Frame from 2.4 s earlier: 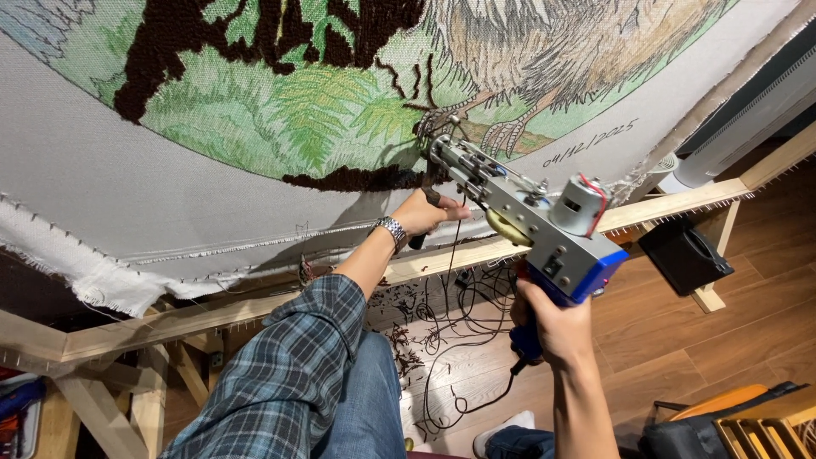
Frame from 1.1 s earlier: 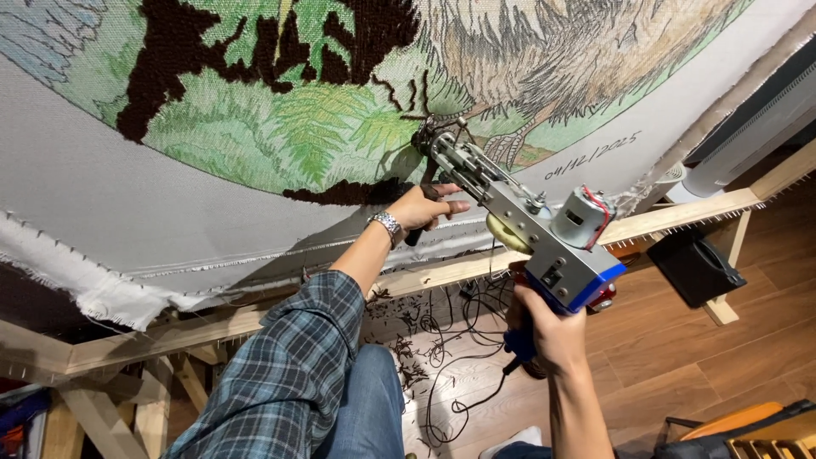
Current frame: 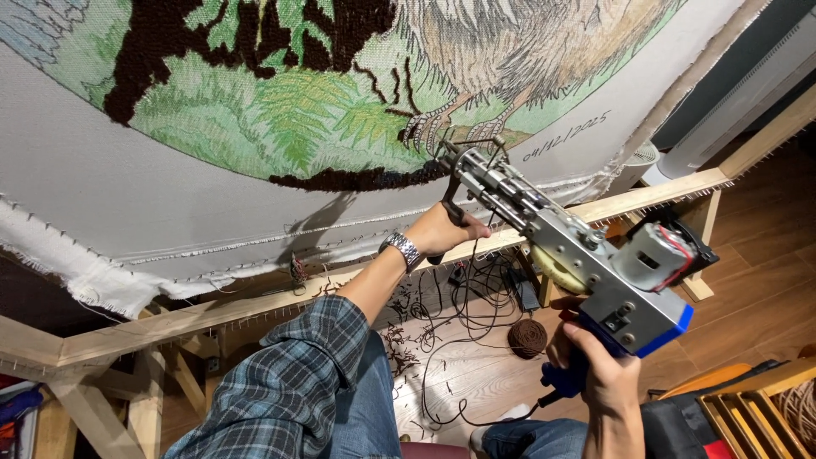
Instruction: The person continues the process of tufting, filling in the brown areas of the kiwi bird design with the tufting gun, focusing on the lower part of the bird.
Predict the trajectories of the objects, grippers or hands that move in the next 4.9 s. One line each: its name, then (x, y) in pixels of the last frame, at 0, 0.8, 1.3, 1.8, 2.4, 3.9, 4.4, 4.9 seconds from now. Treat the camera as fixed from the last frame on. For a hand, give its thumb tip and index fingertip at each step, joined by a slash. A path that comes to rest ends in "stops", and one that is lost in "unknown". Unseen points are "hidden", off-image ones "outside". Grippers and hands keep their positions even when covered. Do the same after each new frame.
silver and blue tufting gun: (584, 265) (560, 256) (562, 260) (568, 266) (562, 266) (518, 215) (507, 200) (510, 198)
left hand: (489, 233)/(488, 238) (480, 233)/(479, 230) (468, 249)/(470, 249) (459, 254)/(463, 256) (470, 248)/(468, 247) (445, 206)/(443, 203) (441, 186)/(437, 182) (444, 183)/(442, 176)
right hand: (565, 326)/(567, 319) (546, 320)/(562, 345) (551, 323)/(555, 308) (553, 326)/(540, 311) (553, 326)/(542, 303) (498, 266)/(500, 273) (489, 252)/(487, 244) (498, 250)/(495, 243)

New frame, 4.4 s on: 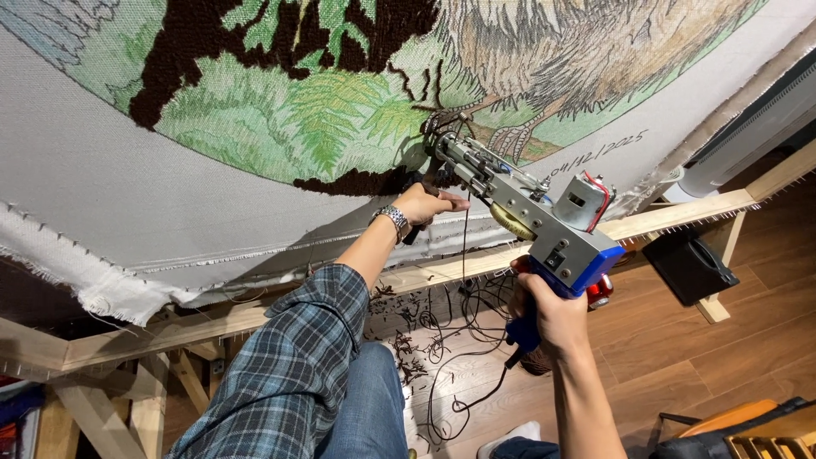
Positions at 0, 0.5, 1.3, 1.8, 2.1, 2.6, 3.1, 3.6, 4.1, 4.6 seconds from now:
silver and blue tufting gun: (535, 224) (539, 222) (569, 254) (629, 297) (611, 297) (614, 306) (616, 298) (612, 304) (601, 289) (581, 271)
left hand: (464, 205)/(459, 200) (468, 202)/(465, 193) (491, 214)/(472, 220) (530, 241)/(529, 246) (490, 259)/(504, 248) (503, 278)/(501, 284) (499, 282)/(496, 286) (488, 292)/(482, 289) (510, 266)/(503, 269) (500, 238)/(475, 249)
right hand: (517, 280)/(515, 272) (525, 278)/(522, 271) (558, 313)/(569, 313) (613, 360)/(632, 375) (594, 358)/(602, 367) (593, 354)/(601, 359) (598, 351)/(608, 353) (595, 357)/(596, 349) (580, 350)/(590, 347) (563, 322)/(577, 319)

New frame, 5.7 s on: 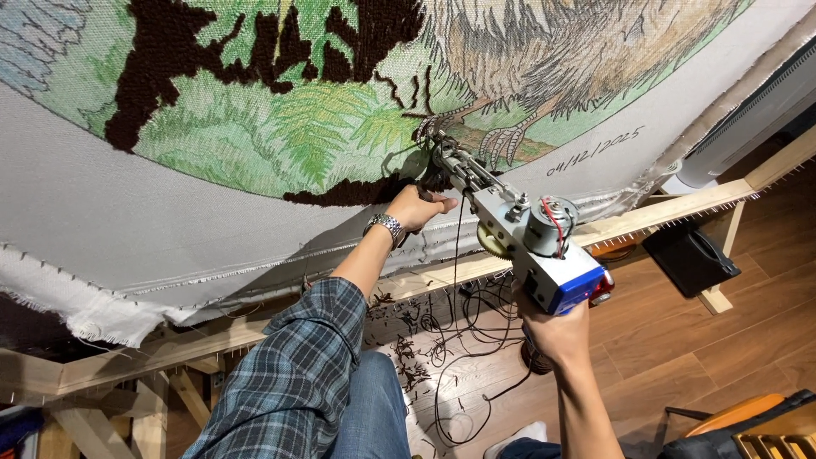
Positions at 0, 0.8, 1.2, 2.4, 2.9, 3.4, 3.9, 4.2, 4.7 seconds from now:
silver and blue tufting gun: (523, 232) (531, 231) (552, 241) (575, 263) (570, 256) (538, 233) (534, 239) stops
left hand: (453, 207)/(446, 208) (454, 198)/(447, 194) (472, 207)/(471, 197) (485, 256)/(487, 253) (484, 251)/(486, 249) (479, 214)/(473, 207) (472, 211)/(462, 198) (472, 206)/(462, 192) (452, 212)/(456, 213)
right hand: (515, 291)/(531, 284) (508, 287)/(520, 291) (540, 303)/(552, 301) (566, 325)/(565, 326) (557, 317)/(556, 316) (519, 298)/(528, 304) (523, 305)/(529, 310) (528, 296)/(536, 303) (515, 296)/(503, 286)

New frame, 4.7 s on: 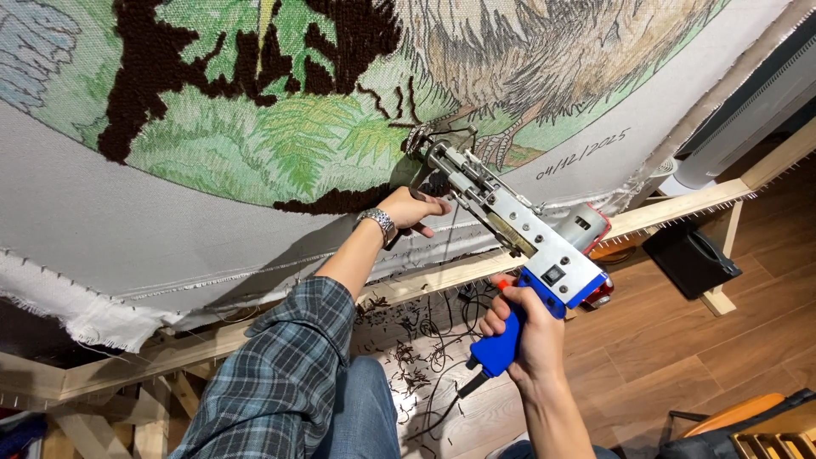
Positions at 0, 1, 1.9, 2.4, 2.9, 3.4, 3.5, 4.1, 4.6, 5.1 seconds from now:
silver and blue tufting gun: (528, 236) (525, 246) (535, 222) (542, 219) (573, 270) (616, 295) (611, 296) (531, 347) (530, 356) (533, 366)
left hand: (446, 210)/(449, 212) (444, 212)/(443, 215) (446, 201)/(441, 203) (452, 194)/(445, 198) (465, 235)/(480, 215) (523, 255)/(515, 256) (521, 265)/(516, 250) (441, 311)/(439, 325) (436, 326)/(438, 312) (448, 334)/(451, 332)
right hand: (505, 289)/(494, 280) (502, 299)/(488, 286) (508, 280)/(499, 270) (513, 283)/(504, 269) (560, 330)/(573, 340) (595, 356)/(577, 335) (596, 360)/(591, 352) (541, 418)/(534, 401) (530, 413)/(545, 391) (540, 425)/(562, 390)

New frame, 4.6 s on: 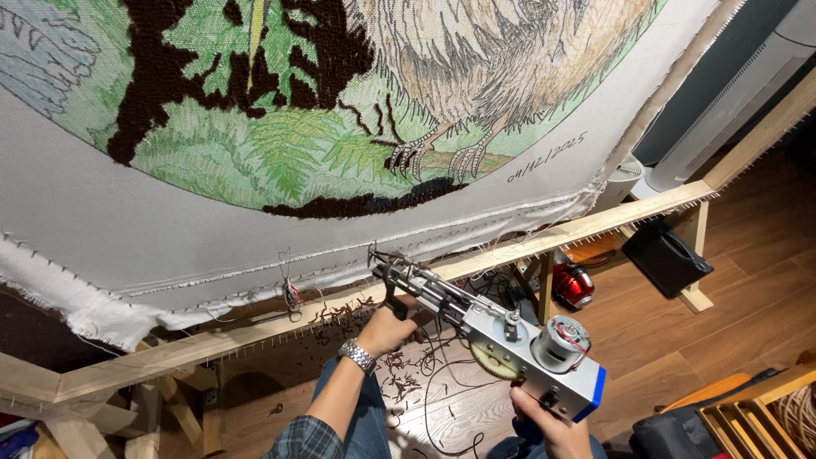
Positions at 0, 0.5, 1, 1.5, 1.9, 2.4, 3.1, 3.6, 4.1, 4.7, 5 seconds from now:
silver and blue tufting gun: (513, 342) (516, 351) (382, 295) (337, 281) (342, 294) (349, 297) (354, 306) (365, 307) (443, 281) (546, 284) (557, 285)
left hand: (424, 317)/(426, 306) (435, 325)/(438, 324) (309, 330)/(320, 350) (282, 338)/(294, 376) (278, 342)/(291, 385) (285, 344)/(296, 385) (283, 356)/(292, 398) (294, 350)/(299, 388) (363, 314)/(368, 335) (439, 285)/(440, 278) (458, 282)/(458, 274)
right hand: (513, 393)/(527, 373) (524, 406)/(544, 373) (466, 221)/(460, 217) (418, 158)/(421, 160) (422, 157)/(419, 161) (420, 181)/(421, 170) (426, 155)/(431, 163) (427, 193)/(431, 187) (516, 335)/(495, 293) (573, 337)/(544, 316) (556, 337)/(549, 328)

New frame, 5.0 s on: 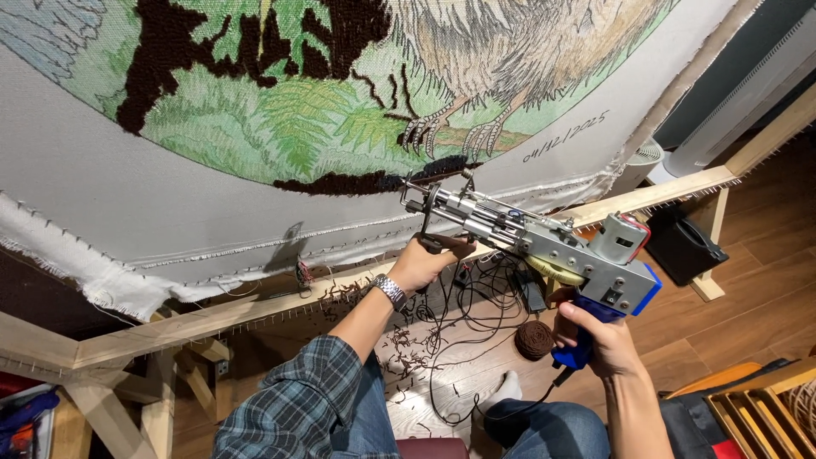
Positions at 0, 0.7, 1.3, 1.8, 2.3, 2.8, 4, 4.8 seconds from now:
silver and blue tufting gun: (566, 259) (548, 245) (534, 230) (513, 207) (504, 199) (527, 212) (569, 230) (545, 220)
left hand: (465, 254)/(465, 246) (464, 217)/(436, 233) (445, 209)/(435, 220) (428, 185)/(422, 198) (425, 174)/(420, 189) (457, 191)/(449, 177) (480, 217)/(484, 219) (469, 221)/(472, 221)
right hand: (562, 310)/(555, 301) (546, 298)/(557, 283) (527, 280)/(531, 282) (508, 255)/(513, 257) (500, 246)/(506, 248) (517, 258)/(521, 268) (555, 281)/(566, 288) (536, 269)/(549, 263)

